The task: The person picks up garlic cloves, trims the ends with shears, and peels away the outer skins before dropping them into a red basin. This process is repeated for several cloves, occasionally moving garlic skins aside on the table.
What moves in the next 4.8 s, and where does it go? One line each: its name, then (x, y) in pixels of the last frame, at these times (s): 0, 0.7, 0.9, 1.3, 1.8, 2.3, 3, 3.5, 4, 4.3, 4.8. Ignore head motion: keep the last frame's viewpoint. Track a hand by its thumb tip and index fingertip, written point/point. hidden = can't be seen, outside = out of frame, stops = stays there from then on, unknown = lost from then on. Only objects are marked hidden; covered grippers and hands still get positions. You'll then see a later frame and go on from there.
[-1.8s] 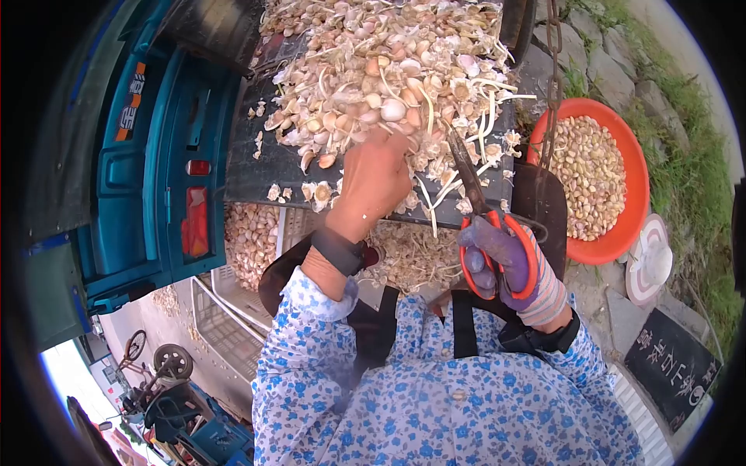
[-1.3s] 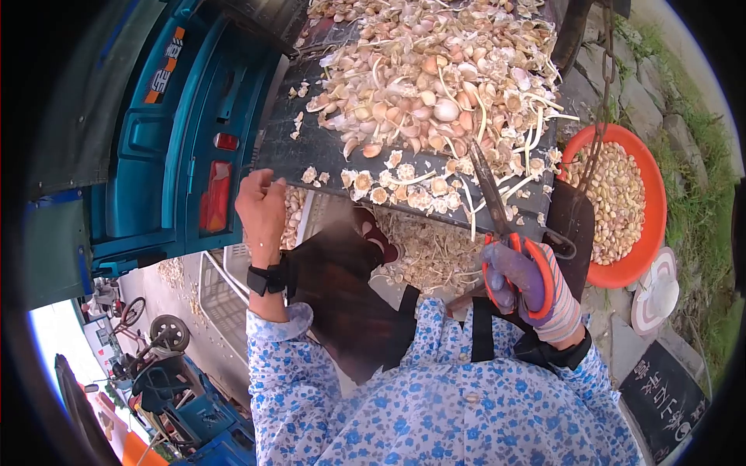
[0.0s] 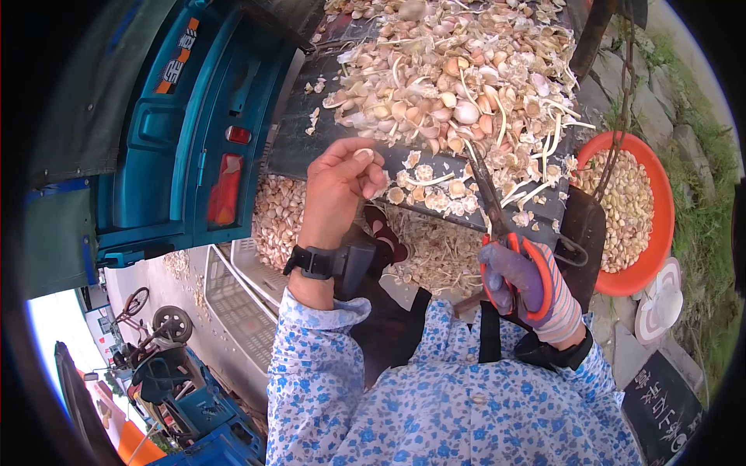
red-handled shears: (500, 230) (504, 233) (505, 230) (509, 240) (521, 236) (519, 237) (547, 226) (476, 258) (503, 234) (521, 226) (510, 234)
tan garlic clove: hidden (364, 161) (374, 155) (436, 145) (444, 171) (446, 178) (489, 242) (300, 283) hidden hidden hidden
left hand: (363, 152)/(369, 144) (345, 164)/(341, 151) (375, 162)/(378, 152) (422, 154)/(432, 135) (438, 176)/(440, 167) (439, 187)/(440, 183) (471, 249)/(481, 249) (303, 298)/(301, 298) (356, 203)/(354, 189) (436, 148)/(440, 135) (409, 175)/(422, 162)
right hand: (495, 252)/(496, 272) (503, 246)/(506, 277) (504, 246)/(509, 277) (507, 262)/(508, 283) (517, 253)/(520, 279) (512, 258)/(516, 280) (518, 261)/(519, 252) (456, 294)/(452, 271) (489, 256)/(482, 265) (509, 253)/(504, 263) (499, 266)/(500, 274)

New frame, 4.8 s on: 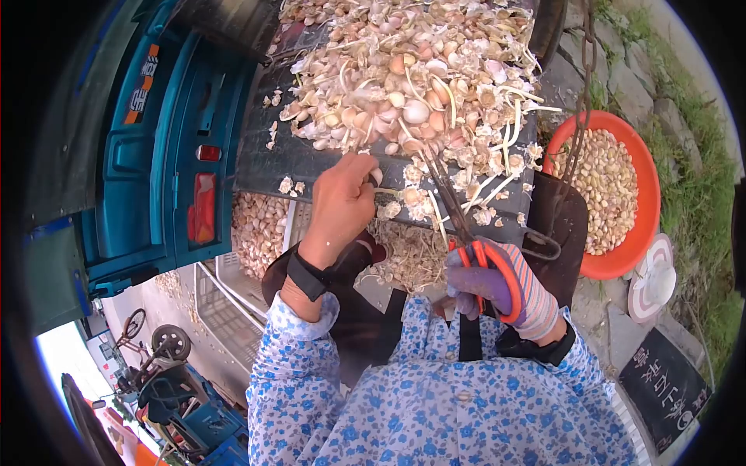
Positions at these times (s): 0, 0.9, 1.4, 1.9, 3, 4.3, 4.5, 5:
red-handled shears: (465, 236) (441, 215) (425, 229) (423, 213) (405, 253) (458, 231) (443, 249) (425, 252)
pale garlic clove: hidden hidden (375, 180) (346, 202) (349, 214) hidden hidden hidden
slender tan garlic clove: hidden hidden hidden hidden hidden (381, 167) (369, 187) (341, 215)
left hand: (361, 182)/(373, 168) (383, 156)/(390, 147) (345, 202)/(358, 218) (327, 192)/(363, 207) (326, 191)/(352, 201) (370, 156)/(379, 148) (353, 177)/(364, 174) (345, 218)/(351, 198)
right hand: (453, 271)/(458, 278) (428, 251)/(432, 263) (413, 260)/(424, 274) (413, 256)/(435, 237) (400, 285)/(428, 261) (439, 271)/(453, 268) (422, 287)/(441, 257) (418, 290)/(442, 252)

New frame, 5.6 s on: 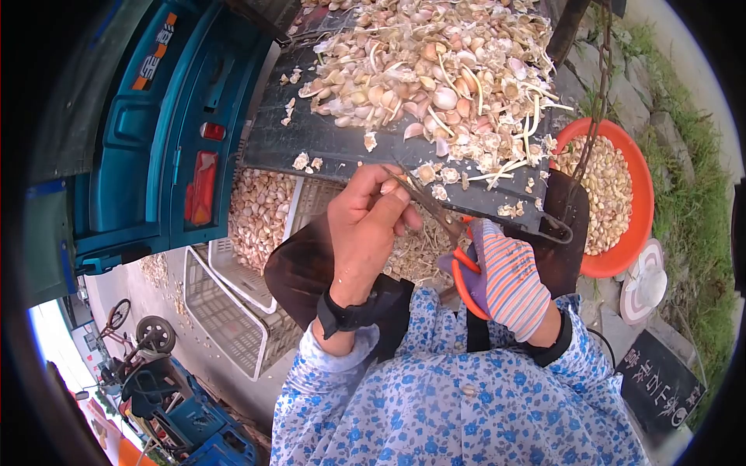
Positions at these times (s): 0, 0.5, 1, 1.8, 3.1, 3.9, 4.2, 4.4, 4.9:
red-handled shears: (455, 231) (448, 245) (504, 195) (497, 211) (521, 194) (533, 196) (526, 213) stops
slender tan garlic clove: (389, 185) (372, 189) hidden hidden hidden hidden hidden hidden hidden
pinkish garlic clove: (414, 130) (414, 130) (414, 130) (417, 134) (302, 187) hidden hidden hidden hidden
left hand: (401, 189)/(406, 176) (377, 191)/(384, 179) (379, 159)/(379, 143) (425, 138)/(425, 132) (271, 163)/(286, 156) (474, 142)/(473, 131) (461, 137)/(462, 132) (463, 137)/(462, 127) (469, 126)/(470, 122)
right hand: (456, 262)/(475, 237) (428, 280)/(453, 262) (503, 206)/(492, 229) (478, 247)/(497, 222) (520, 207)/(509, 224) (523, 213)/(520, 220) (515, 229)/(520, 225) (516, 228)/(512, 228) (511, 240)/(512, 233)

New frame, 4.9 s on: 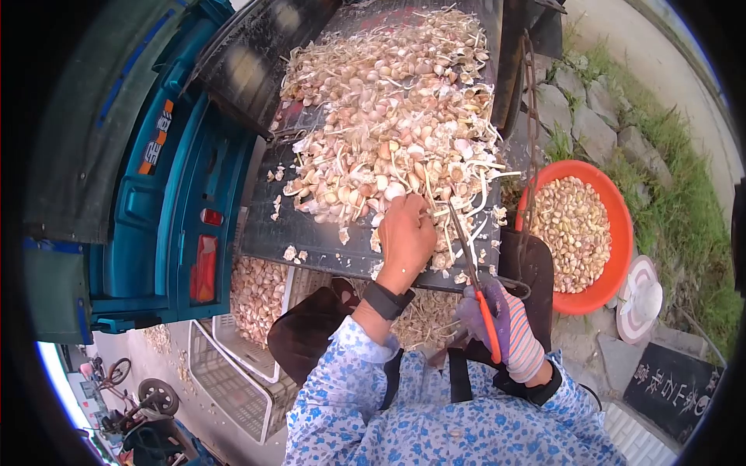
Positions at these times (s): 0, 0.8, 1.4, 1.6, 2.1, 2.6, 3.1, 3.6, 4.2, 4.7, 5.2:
red-handled shears: (476, 287) (445, 302) (434, 281) (446, 264) (450, 267) (426, 292) (418, 302) (408, 308) (462, 257) (453, 285) (425, 303)
pale pink garlic clove: (412, 239) (398, 260) hidden hidden hidden hidden hidden hidden hidden hidden hidden
white garlic clove: hidden hidden hidden hidden hidden (366, 251) (368, 269) (362, 268) hidden hidden hidden
papery garlic clove: hidden hidden hidden hidden hidden hidden hidden hidden hidden (394, 230) (369, 261)
left hand: (420, 215)/(421, 212) (409, 262)/(407, 250) (276, 263)/(272, 256) (376, 224)/(373, 214) (386, 215)/(382, 212) (355, 249)/(364, 238) (371, 273)/(369, 261) (362, 270)/(360, 263) (399, 230)/(400, 224) (388, 228)/(391, 224) (364, 264)/(367, 249)
right hand: (465, 307)/(467, 301) (429, 331)/(449, 305) (450, 276)/(429, 307) (458, 267)/(438, 295) (451, 278)/(448, 303) (420, 324)/(434, 295) (410, 333)/(424, 309) (405, 336)/(406, 333) (469, 268)/(449, 287) (444, 317)/(450, 293) (413, 337)/(427, 307)

